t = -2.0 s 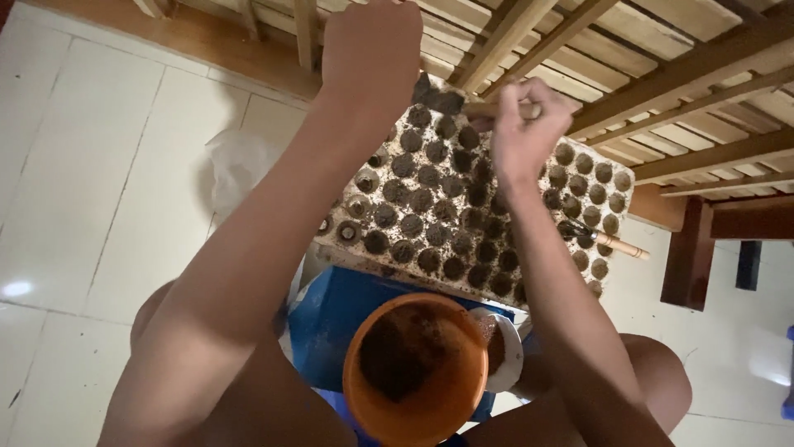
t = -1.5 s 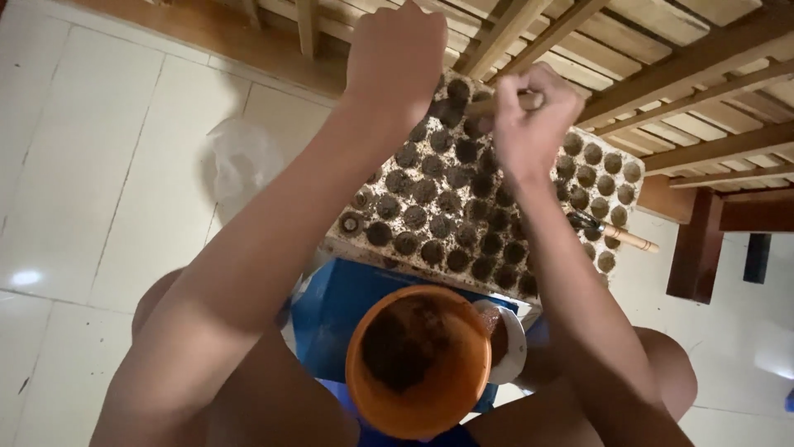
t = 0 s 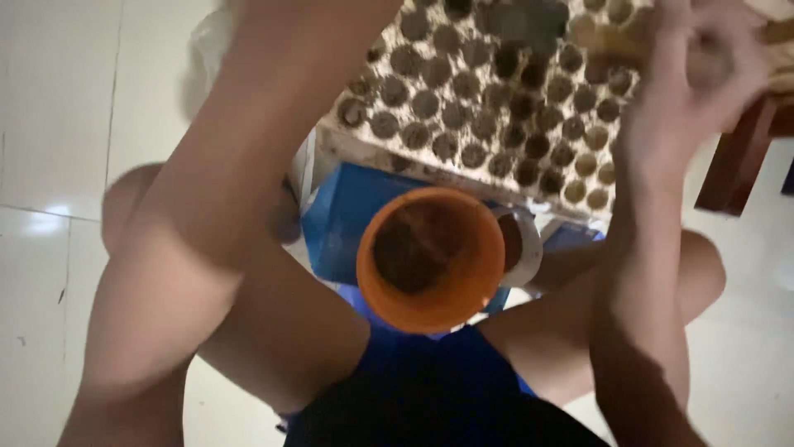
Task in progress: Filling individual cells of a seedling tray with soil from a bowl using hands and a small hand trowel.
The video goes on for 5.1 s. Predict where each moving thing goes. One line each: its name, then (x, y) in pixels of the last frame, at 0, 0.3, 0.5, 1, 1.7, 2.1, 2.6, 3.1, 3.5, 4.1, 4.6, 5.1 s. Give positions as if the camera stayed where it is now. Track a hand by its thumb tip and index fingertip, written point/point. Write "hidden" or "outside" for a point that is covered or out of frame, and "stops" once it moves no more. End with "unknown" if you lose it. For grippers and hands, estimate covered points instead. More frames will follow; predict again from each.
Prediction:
wide pointed mini trowel with wooden handle: hidden (418, 236) (398, 283) (396, 298) hidden hidden hidden hidden hidden (463, 256) (563, 168) hidden
narrow mini spade with wooden handle: (583, 32) (513, 282) (480, 299) (457, 310) (459, 317) (458, 324) (451, 314) (454, 315) (473, 311) (514, 272) (617, 204) (688, 26)
left hand: (380, 22)/(364, 53) (416, 240)/(381, 268) (398, 281)/(374, 298) (391, 294)/(375, 325) (403, 286)/(390, 314) (403, 298)/(388, 320) (407, 285)/(395, 316) (411, 284)/(398, 316) (420, 281)/(403, 307) (453, 245)/(431, 260) (567, 178)/(535, 183) outside
right hand: (673, 1)/(689, 29) (531, 279)/(544, 287) (477, 300)/(486, 296) (452, 316)/(451, 310) (454, 312)/(454, 312) (452, 324)/(452, 322) (451, 308)/(448, 313) (453, 305)/(450, 310) (469, 303)/(468, 307) (514, 266)/(509, 263) (625, 196)/(615, 195) (710, 2)/(708, 0)

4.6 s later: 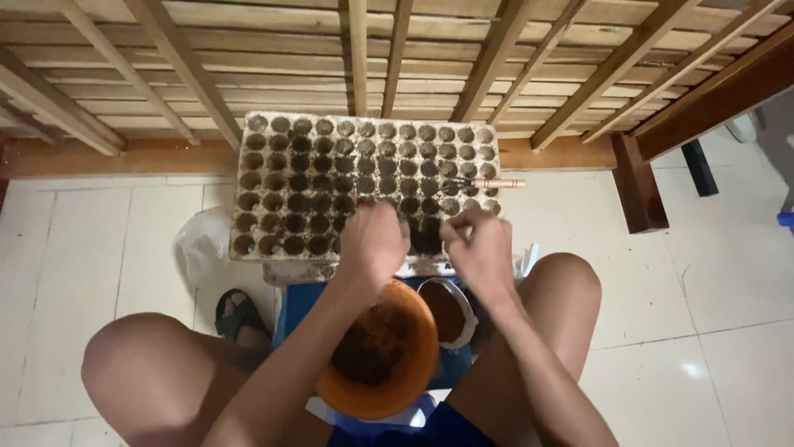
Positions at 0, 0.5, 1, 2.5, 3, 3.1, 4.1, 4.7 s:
wide pointed mini trowel with wooden handle: (404, 226) hidden hidden hidden hidden hidden (430, 145) (340, 179)
narrow mini spade with wooden handle: (444, 235) (448, 128) (447, 112) (457, 97) (456, 105) (455, 111) (458, 117) (460, 140)
left hand: (407, 230)/(395, 242) (419, 111)/(418, 116) (437, 120)/(424, 120) (423, 106)/(427, 119) (425, 110)/(424, 125) (423, 109)/(423, 125) (415, 112)/(420, 120) (340, 184)/(334, 182)
right hand: (443, 228)/(441, 230) (448, 115)/(450, 114) (449, 121)/(444, 123) (450, 106)/(462, 115) (455, 113)/(455, 122) (456, 117)/(455, 123) (458, 113)/(457, 113) (457, 151)/(457, 143)

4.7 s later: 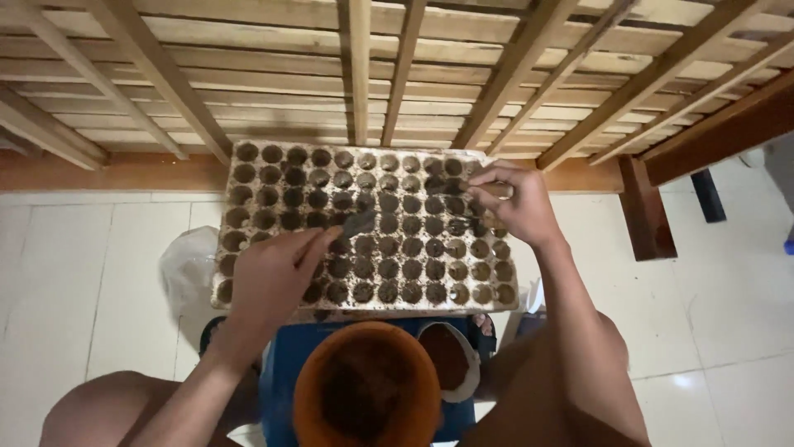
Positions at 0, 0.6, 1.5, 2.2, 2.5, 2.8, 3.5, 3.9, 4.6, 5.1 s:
wide pointed mini trowel with wooden handle: (337, 232) (309, 237) (344, 253) stops
narrow mini spade with wooden handle: (471, 186) (489, 192) (471, 210) (476, 206) (473, 205) (474, 199) (471, 201) (482, 196) (475, 208) (474, 210)
left hand: (336, 240)/(330, 233) (289, 247)/(287, 238) (317, 261)/(317, 256) (325, 259)/(323, 254) (320, 259)/(318, 252) (319, 260)/(316, 254) (322, 264)/(320, 257) (323, 264)/(321, 258) (325, 263)/(324, 259) (326, 264)/(329, 262)
right hand: (468, 197)/(468, 189) (508, 179)/(510, 190) (477, 200)/(476, 213) (483, 199)/(483, 208) (484, 195)/(483, 206) (478, 191)/(480, 202) (479, 188)/(478, 200) (484, 182)/(492, 187) (493, 184)/(487, 205) (494, 183)/(489, 209)

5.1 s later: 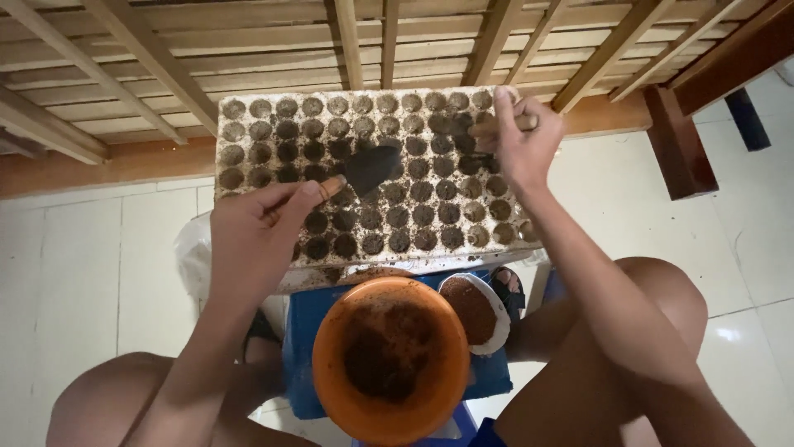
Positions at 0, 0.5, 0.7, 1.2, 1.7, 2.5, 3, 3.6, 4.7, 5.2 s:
wide pointed mini trowel with wooden handle: (340, 183) (336, 211) (349, 300) (356, 333) hidden hidden hidden (357, 331) (403, 104) (410, 108)
narrow mini spade with wooden handle: (480, 128) (491, 147) (471, 212) (400, 350) (392, 374) (390, 372) (372, 377) (377, 363) (447, 112) (472, 102)
left hand: (315, 191)/(320, 194) (321, 216)/(298, 246) (345, 297)/(286, 317) (334, 322)/(332, 339) (350, 324)/(347, 331) (345, 317)/(343, 335) (353, 314)/(350, 328) (342, 311)/(335, 323) (402, 73)/(399, 78) (420, 75)/(419, 84)
right hand: (500, 91)/(497, 125) (528, 114)/(527, 152) (508, 183)/(522, 198) (402, 348)/(405, 357) (386, 365)/(384, 385) (386, 358)/(387, 378) (369, 368)/(376, 397) (372, 370)/(380, 385) (458, 88)/(453, 118) (476, 73)/(475, 105)

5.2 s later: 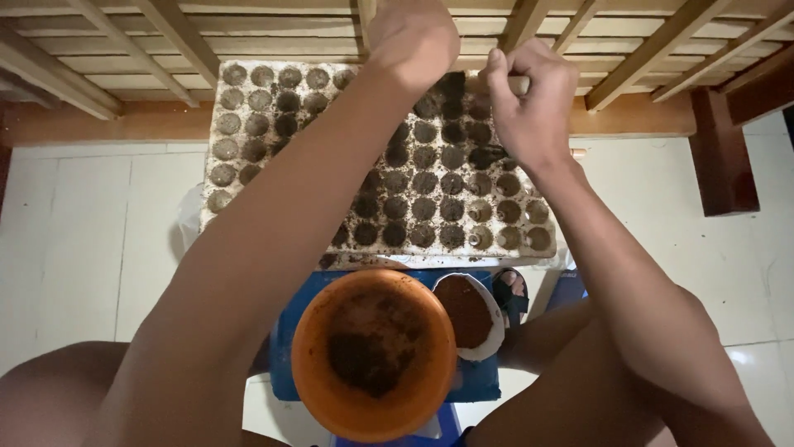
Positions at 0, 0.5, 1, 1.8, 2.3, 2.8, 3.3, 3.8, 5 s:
wide pointed mini trowel with wooden handle: (417, 87) (426, 91) hidden hidden hidden (430, 94) hidden hidden (309, 380)
narrow mini spade with wooden handle: (484, 86) (470, 98) (473, 98) (470, 96) (477, 88) (479, 84) (471, 97) (470, 100) (440, 359)
left hand: (432, 49)/(430, 61) (417, 49)/(425, 61) (427, 56)/(429, 75) (415, 75)/(427, 85) (424, 64)/(432, 73) (399, 51)/(416, 61) (400, 63)/(414, 53) (403, 67)/(415, 65) (313, 384)/(302, 391)
right hand: (491, 52)/(487, 90) (475, 76)/(472, 104) (490, 68)/(480, 97) (476, 62)/(476, 98) (490, 56)/(475, 93) (493, 54)/(478, 89) (484, 71)/(470, 95) (481, 72)/(481, 100) (439, 355)/(443, 354)

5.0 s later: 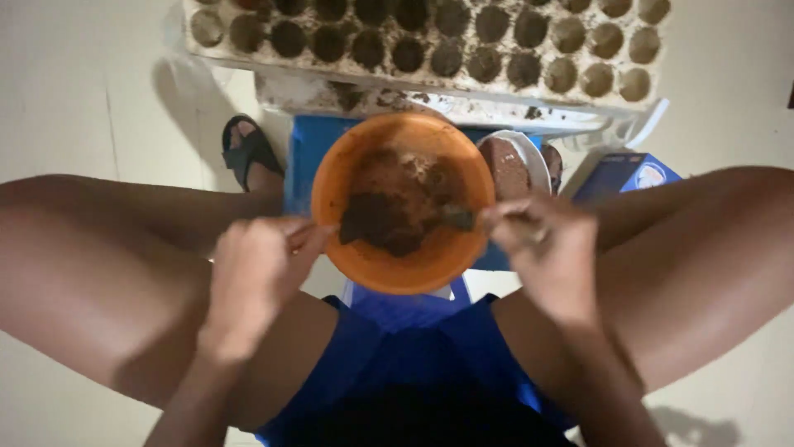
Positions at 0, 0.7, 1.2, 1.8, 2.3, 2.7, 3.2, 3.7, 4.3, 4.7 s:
wide pointed mini trowel with wooden handle: (333, 231) (359, 240) (374, 246) (372, 242) (370, 239) (369, 236) hidden hidden hidden hidden
narrow mini spade with wooden handle: (486, 221) (414, 252) (422, 267) (412, 268) (399, 271) (392, 271) outside outside outside outside
left hand: (337, 235)/(324, 242) (342, 239)/(330, 275) (355, 243)/(346, 271) (368, 233)/(357, 258) (372, 233)/(363, 255) (354, 219)/(344, 254) outside outside outside outside
right hand: (486, 216)/(491, 215) (414, 266)/(410, 254) (424, 263)/(422, 265) (416, 261)/(414, 275) (405, 269)/(398, 284) (401, 268)/(394, 294) outside/(484, 5) outside outside outside

